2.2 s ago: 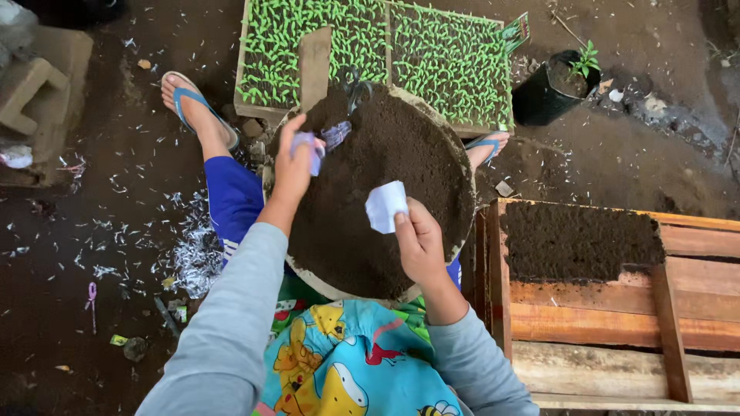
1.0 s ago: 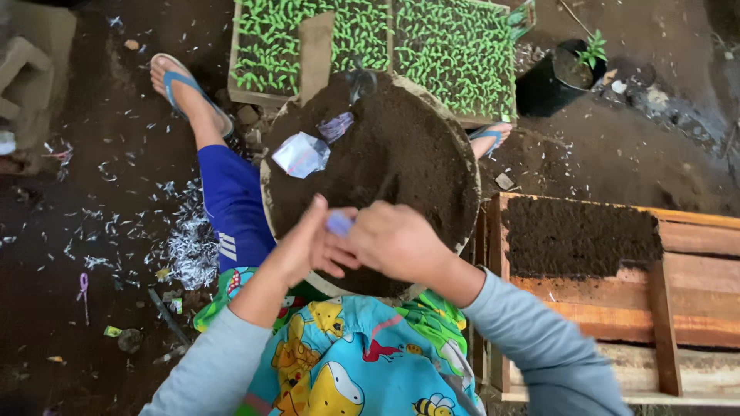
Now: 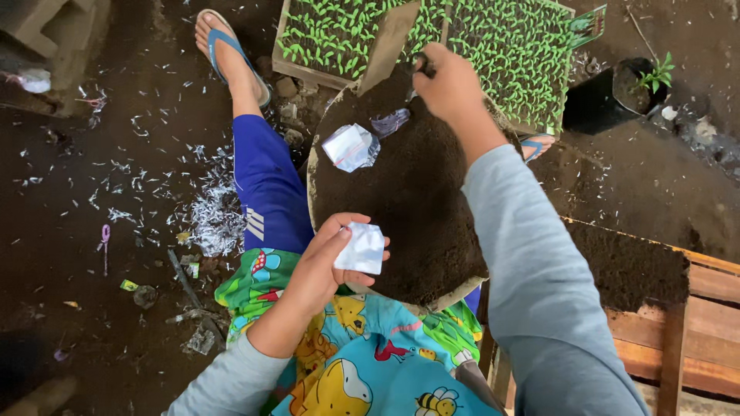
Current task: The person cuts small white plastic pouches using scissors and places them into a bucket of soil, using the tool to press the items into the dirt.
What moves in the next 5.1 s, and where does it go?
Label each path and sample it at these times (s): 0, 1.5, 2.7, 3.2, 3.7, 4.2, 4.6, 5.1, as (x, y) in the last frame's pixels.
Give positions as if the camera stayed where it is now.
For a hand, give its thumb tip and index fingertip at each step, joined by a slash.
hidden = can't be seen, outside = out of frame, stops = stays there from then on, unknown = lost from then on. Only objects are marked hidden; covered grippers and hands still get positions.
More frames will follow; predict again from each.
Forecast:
metal scissors with dark handles: (417, 76) (444, 320) (443, 297) (364, 344) (307, 349) (295, 352) (290, 353) (283, 351)
small stack of white plastic pouches: (360, 248) (374, 294) (386, 333) (316, 330) (261, 346) (243, 356) (236, 360) (232, 359)
left hand: (351, 231)/(368, 223) (384, 292)/(382, 285) (401, 335)/(398, 325) (328, 323)/(324, 317) (272, 337)/(272, 334) (257, 344)/(255, 342) (248, 348)/(248, 348) (246, 347)/(244, 346)
right hand: (422, 76)/(426, 72) (414, 370)/(416, 327) (409, 327)/(412, 304) (361, 376)/(368, 349) (309, 383)/(315, 360) (295, 380)/(301, 360) (288, 381)/(294, 359) (281, 377)/(285, 356)

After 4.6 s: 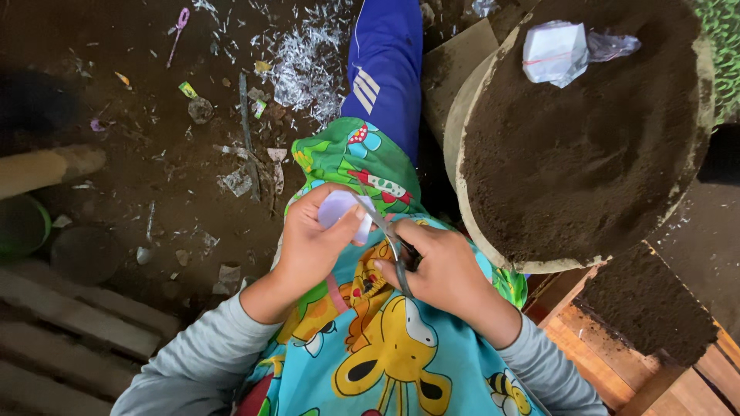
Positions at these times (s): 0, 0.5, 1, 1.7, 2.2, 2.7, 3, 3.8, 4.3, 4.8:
metal scissors with dark handles: (390, 236) (382, 230) (377, 224) (369, 220) (364, 215) (361, 215) (357, 211) (406, 175) (417, 181) (409, 191)
small stack of white plastic pouches: (345, 215) (340, 212) (334, 210) (332, 210) (325, 211) (322, 214) (316, 211) (353, 231) (359, 218) (356, 219)
left hand: (361, 210)/(362, 209) (358, 207)/(358, 206) (355, 205)/(353, 204) (351, 205)/(347, 205) (341, 207)/(339, 206) (337, 211)/(334, 210) (336, 211)/(334, 206) (360, 237)/(366, 225) (354, 211)/(365, 198) (360, 208)/(362, 204)
right hand: (381, 261)/(393, 244) (374, 253)/(385, 236) (365, 251)/(379, 233) (356, 248)/(371, 227) (358, 239)/(373, 226) (353, 252)/(366, 225) (355, 239)/(370, 225) (372, 221)/(374, 192) (381, 214)/(389, 191) (380, 222)/(384, 200)

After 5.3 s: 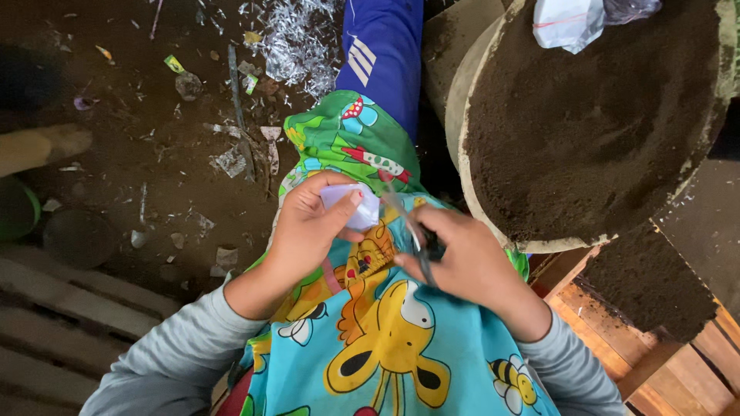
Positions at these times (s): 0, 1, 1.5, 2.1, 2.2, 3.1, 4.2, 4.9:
metal scissors with dark handles: (410, 228) (390, 228) (387, 227) (377, 224) (376, 222) (356, 195) stops
small stack of white plastic pouches: (350, 205) (343, 215) (338, 218) (326, 218) (324, 216) (303, 193) (303, 198) (311, 203)
left hand: (358, 194)/(358, 191) (352, 215)/(354, 201) (344, 217)/(352, 205) (334, 217)/(343, 206) (332, 215)/(342, 202) (314, 194)/(320, 184) (314, 195)/(317, 190) (319, 204)/(322, 198)
right hand: (399, 258)/(415, 238) (385, 258)/(397, 237) (381, 260)/(390, 234) (377, 254)/(385, 233) (368, 250)/(382, 226) (354, 216)/(367, 200) (355, 212)/(367, 198) (352, 228)/(358, 199)

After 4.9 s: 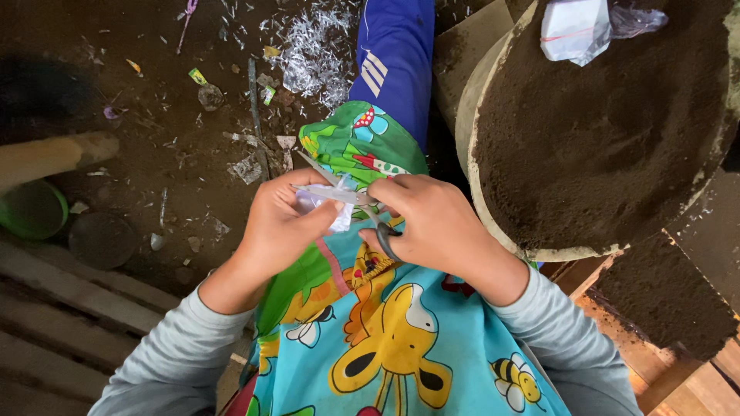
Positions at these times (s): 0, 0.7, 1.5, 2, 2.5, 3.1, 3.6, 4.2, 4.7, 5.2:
metal scissors with dark handles: (364, 201) (434, 161) (608, 176) (604, 199) (632, 227) (634, 229) (677, 181) (674, 191) (661, 191) (649, 189)
rubber-banded bundle of white pouches: (575, 31) (575, 31) (575, 31) (575, 31) (575, 31) (575, 31) (575, 31) (566, 31) (559, 28) (561, 34)
small stack of white plastic pouches: (325, 205) (364, 206) (519, 179) (507, 133) (612, 71) (629, 44) (539, 79) (521, 75) stops
left hand: (332, 206)/(335, 200) (371, 210)/(379, 198) (516, 178)/(528, 176) (524, 139)/(526, 127) (616, 74)/(615, 61) (634, 43)/(645, 34) (535, 88)/(533, 82) outside (572, 5)/outside (553, 32)/(569, 13)
right hand: (363, 229)/(370, 201) (396, 188)/(407, 154) (560, 187)/(575, 164) (563, 213)/(581, 185) (579, 234)/(601, 213) (585, 237)/(604, 219) (617, 193)/(648, 173) (616, 200)/(642, 183) (606, 200)/(633, 180) (603, 198)/(622, 177)

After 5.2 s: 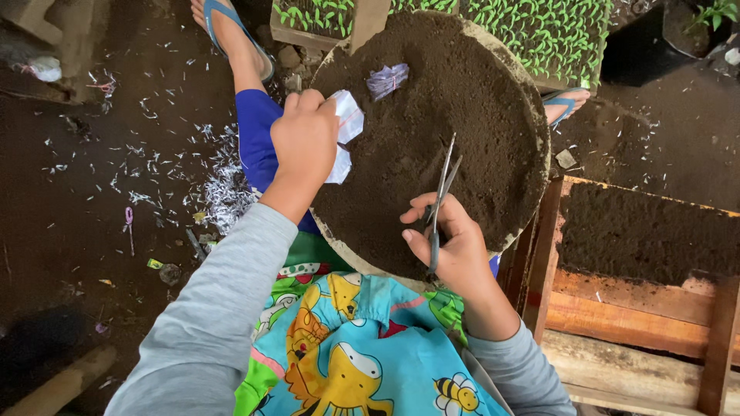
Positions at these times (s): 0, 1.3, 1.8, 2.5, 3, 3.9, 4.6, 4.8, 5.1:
metal scissors with dark handles: (438, 205) (367, 99) (367, 100) (305, 213) (286, 239) (255, 299) (270, 287) (264, 307) (273, 294)
rubber-banded bundle of white pouches: (345, 117) (339, 104) (336, 96) (337, 106) stops
small stack of white plastic pouches: hidden hidden hidden (281, 245) (262, 283) (257, 297) (253, 320) (250, 331) (262, 323)
left hand: (333, 122)/(329, 109) (319, 100)/(315, 99) (316, 89)/(314, 91) (273, 245)/(270, 219) (246, 280)/(253, 271) (252, 284)/(249, 281) (254, 312)/(249, 302) (261, 324)/(258, 299) (263, 316)/(264, 307)
right hand: (410, 230)/(413, 206) (347, 130)/(358, 96) (350, 130)/(358, 96) (292, 241)/(289, 222) (275, 287)/(273, 255) (254, 310)/(246, 287) (266, 316)/(257, 297) (266, 328)/(252, 312) (274, 324)/(265, 305)

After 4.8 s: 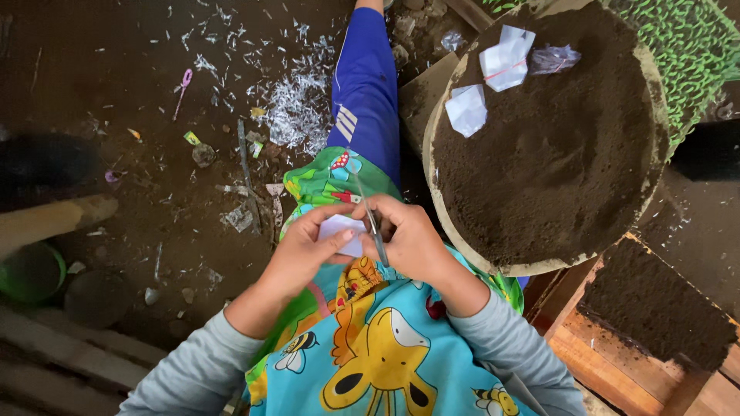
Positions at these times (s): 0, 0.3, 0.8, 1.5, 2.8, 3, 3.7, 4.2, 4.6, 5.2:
metal scissors with dark handles: (370, 217) (386, 209) (385, 253) (368, 250) (353, 242) (352, 242) (347, 238) (343, 236) (362, 203) (360, 222)
small stack of white plastic pouches: (342, 235) (341, 234) (340, 235) (329, 236) (314, 232) (313, 232) (308, 232) (310, 233) (314, 235) (324, 248)
left hand: (354, 232)/(352, 209) (347, 227)/(347, 219) (349, 231)/(347, 224) (339, 231)/(338, 227) (330, 232)/(328, 225) (328, 229)/(325, 224) (326, 229)/(323, 225) (326, 231)/(321, 225) (330, 234)/(326, 230) (339, 252)/(336, 241)
right hand: (363, 238)/(356, 217) (376, 237)/(374, 216) (382, 287)/(393, 270) (361, 280)/(375, 261) (345, 272)/(358, 249) (344, 269)/(361, 252) (340, 262)/(354, 247) (332, 262)/(348, 244) (345, 232)/(343, 210) (342, 240)/(338, 214)

